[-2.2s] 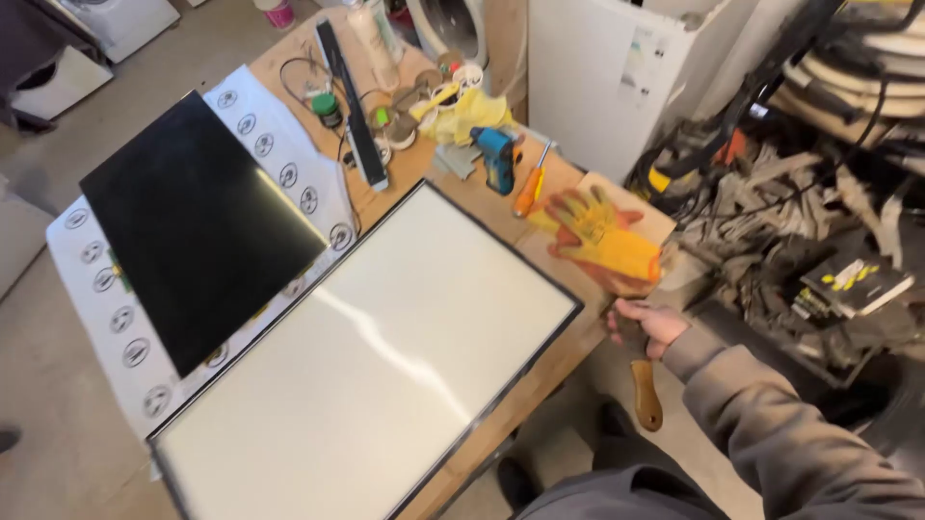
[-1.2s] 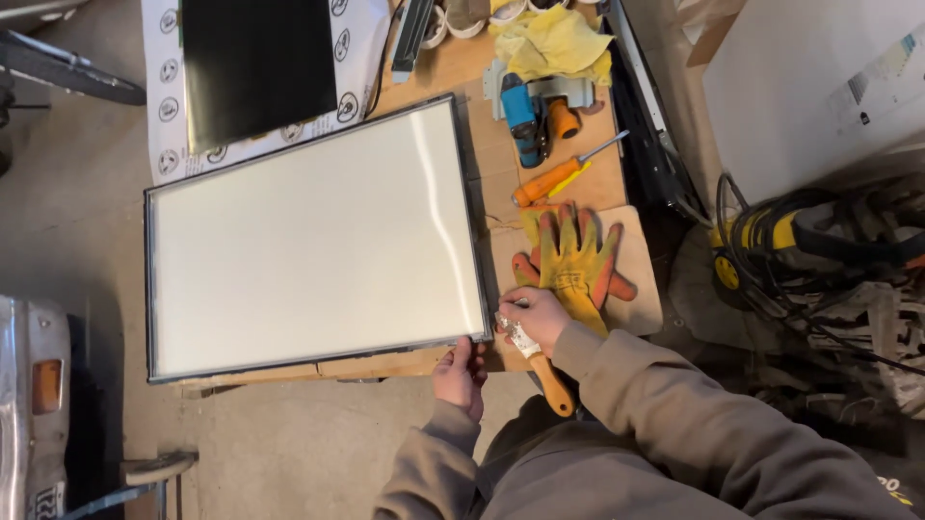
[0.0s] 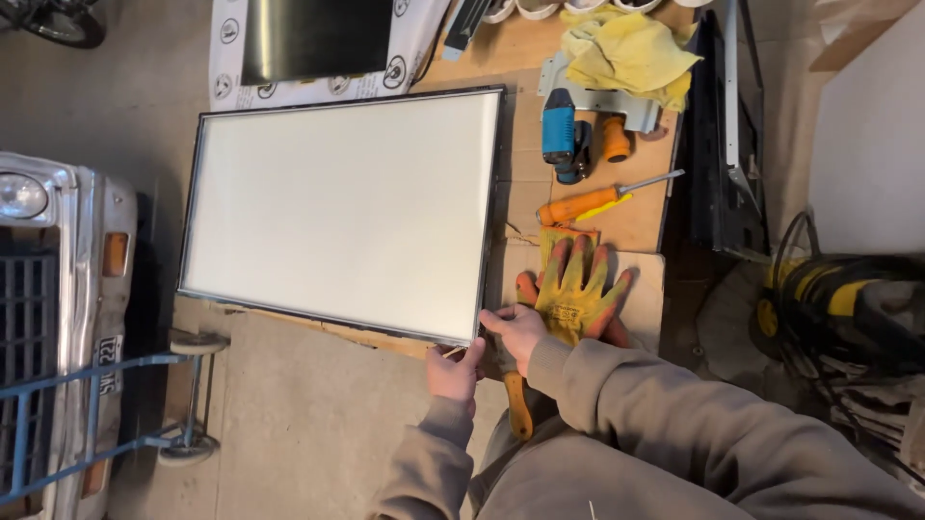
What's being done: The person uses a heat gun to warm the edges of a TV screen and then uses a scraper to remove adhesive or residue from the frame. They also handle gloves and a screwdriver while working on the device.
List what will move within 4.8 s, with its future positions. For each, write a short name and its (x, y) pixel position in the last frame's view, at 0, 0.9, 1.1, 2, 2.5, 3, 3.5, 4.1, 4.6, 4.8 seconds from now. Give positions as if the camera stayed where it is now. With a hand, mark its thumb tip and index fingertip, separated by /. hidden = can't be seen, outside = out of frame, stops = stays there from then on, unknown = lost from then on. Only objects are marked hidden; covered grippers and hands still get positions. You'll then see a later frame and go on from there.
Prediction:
scraper with wooden handle: (513, 384) (522, 383) (524, 383) (510, 352) (512, 355) (514, 356) (515, 358) (552, 319) (569, 327) (562, 298)
white screen panel with black frame: (344, 214) (343, 226) (337, 229) (342, 235) (338, 234) (337, 234) (335, 240) (335, 236) (339, 227) (345, 222)
left hand: (479, 340)/(458, 342) (482, 344)/(466, 344) (482, 347)/(467, 347) (478, 354)/(459, 349) (480, 352)/(464, 346) (483, 354)/(472, 351) (482, 356)/(471, 351) (486, 356)/(473, 348) stops
right hand: (482, 314)/(492, 317) (485, 317)/(500, 319) (492, 322)/(501, 317) (497, 288)/(501, 284) (488, 281)/(499, 286) (488, 287)/(501, 286) (489, 289)/(505, 289) (529, 248)/(543, 238) (526, 290)/(526, 268) (513, 325)/(513, 307)

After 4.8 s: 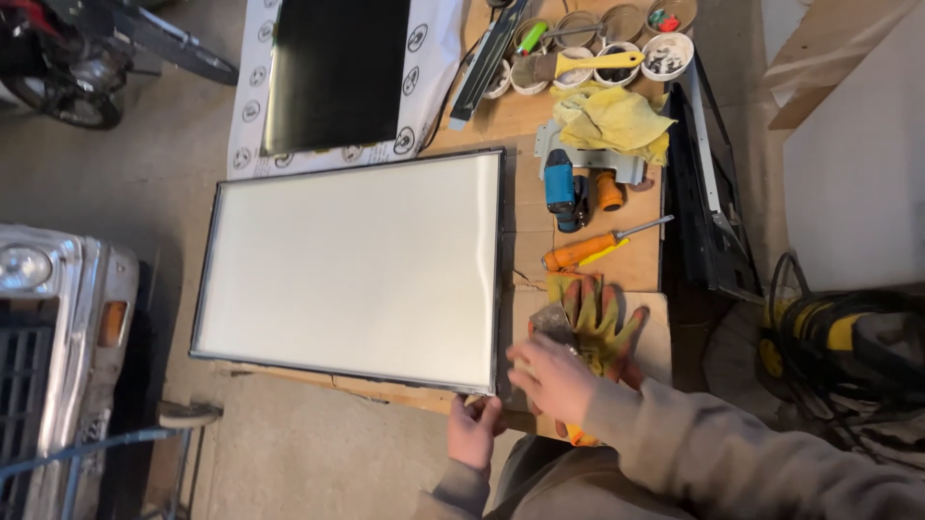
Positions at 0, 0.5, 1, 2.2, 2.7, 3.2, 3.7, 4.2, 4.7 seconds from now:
scraper with wooden handle: (564, 347) (581, 349) (609, 332) stops
white screen panel with black frame: (354, 274) (352, 254) (464, 269) (451, 259) (452, 270) (442, 258) stops
left hand: (493, 400)/(481, 394) (445, 389)/(445, 376) (560, 284)/(568, 284) (531, 285)/(529, 285) (531, 292)/(533, 292) (530, 282)/(532, 284) (534, 283)/(535, 287) stops
right hand: (518, 373)/(517, 356) (584, 401)/(598, 378) (547, 364)/(551, 351) (512, 320)/(532, 314) (514, 319)/(527, 311) (491, 353)/(511, 350) (498, 353)/(507, 356) stops

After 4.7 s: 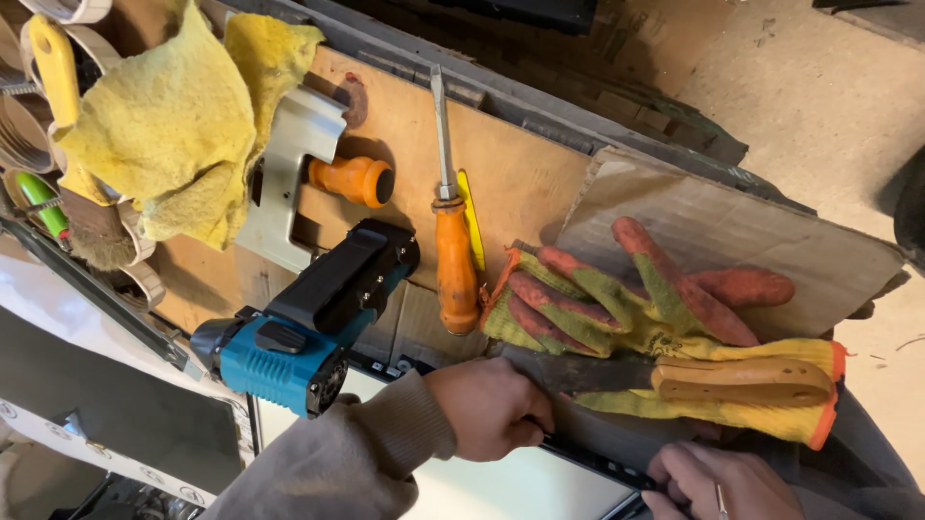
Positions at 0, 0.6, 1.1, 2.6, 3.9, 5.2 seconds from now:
white screen panel with black frame: (462, 484) (468, 486) (470, 487) (432, 480) (422, 485) (366, 509)
left hand: (535, 442)/(545, 437) (537, 443)/(545, 435) (535, 442)/(541, 437) (475, 433)/(475, 417) (480, 456)/(484, 437) (331, 415)/(355, 391)
right hand: (652, 505)/(667, 480) (649, 506)/(666, 479) (645, 513)/(662, 485) (627, 509)/(655, 483) (553, 479)/(548, 447) (557, 502)/(553, 465)

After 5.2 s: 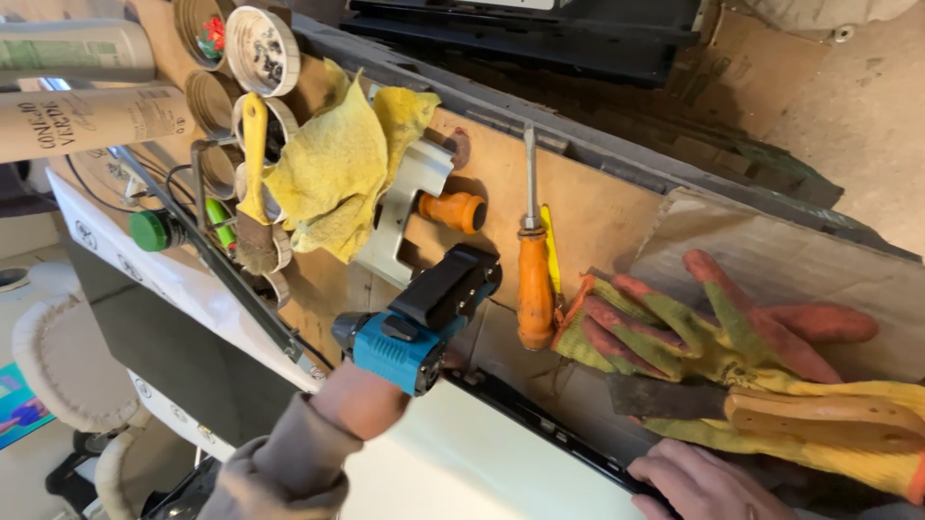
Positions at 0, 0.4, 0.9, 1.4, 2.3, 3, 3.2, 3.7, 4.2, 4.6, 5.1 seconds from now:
white screen panel with black frame: (462, 469) (457, 469) (453, 473) (451, 474) (447, 476) (460, 475) (483, 477) (499, 500) (498, 507) (498, 512) (508, 511)
left hand: (438, 384)/(459, 365) (447, 396)/(455, 362) (450, 393)/(450, 371) (454, 396)/(454, 373) (448, 407)/(456, 359) (347, 369)/(349, 340) (359, 374)/(358, 350) (393, 360)/(400, 357) (406, 367)/(416, 365) (403, 375)/(415, 371) (400, 364)/(407, 362)
right hand: (644, 503)/(641, 467) (638, 505)/(641, 470) (637, 515)/(641, 479) (639, 517)/(645, 482) (654, 516)/(641, 497) outside/(665, 507) outside/(687, 514) (456, 425)/(468, 394) (474, 425)/(485, 408) (483, 418)/(497, 404) outside

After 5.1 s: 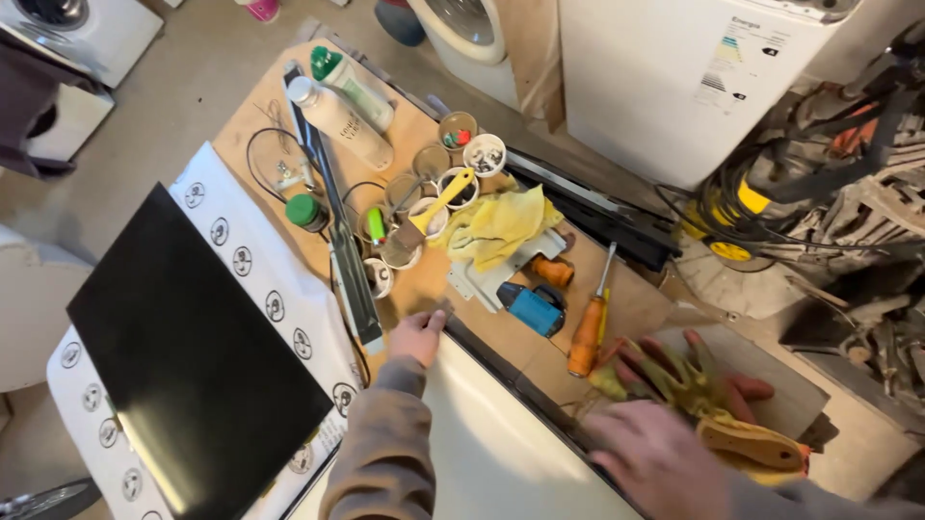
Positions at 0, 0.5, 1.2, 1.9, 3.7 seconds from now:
scraper with wooden handle: (730, 445) (686, 436) (541, 389) (543, 379) (821, 348)
white screen panel with black frame: (470, 455) (474, 475) (445, 469) (438, 475) outside
pair of yellow and red work gloves: (694, 393) (694, 393) (694, 393) (694, 393) (615, 461)
left hand: (443, 314)/(435, 318) (466, 327)/(448, 303) (488, 369)/(490, 330) (476, 356)/(477, 317) (697, 486)/(621, 462)
right hand: (596, 459)/(589, 413) (727, 459)/(715, 416) (585, 406)/(565, 370) (591, 390)/(571, 350) outside/(909, 318)

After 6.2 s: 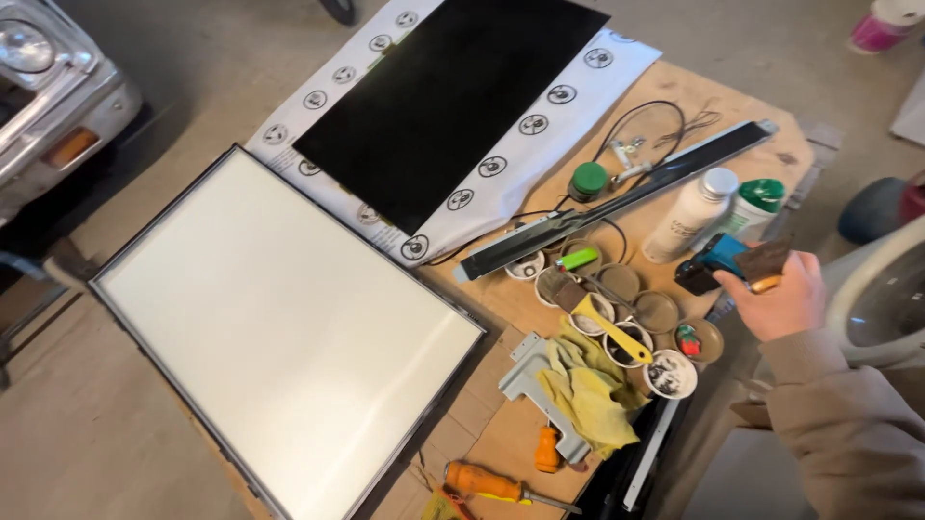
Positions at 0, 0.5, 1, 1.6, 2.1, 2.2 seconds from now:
scraper with wooden handle: (763, 269) (754, 274) (777, 475) (508, 481) (522, 504) (522, 493)
blue and black cordless drill: (715, 264) (713, 265) (753, 286) stops
pair of yellow and red work gloves: hidden hidden (562, 469) (541, 472) (523, 471) (531, 469)
right hand: (717, 278)/(749, 260) (708, 283)/(742, 270) (732, 442)/(756, 445) (495, 512)/(500, 493) outside/(538, 478) outside/(537, 478)

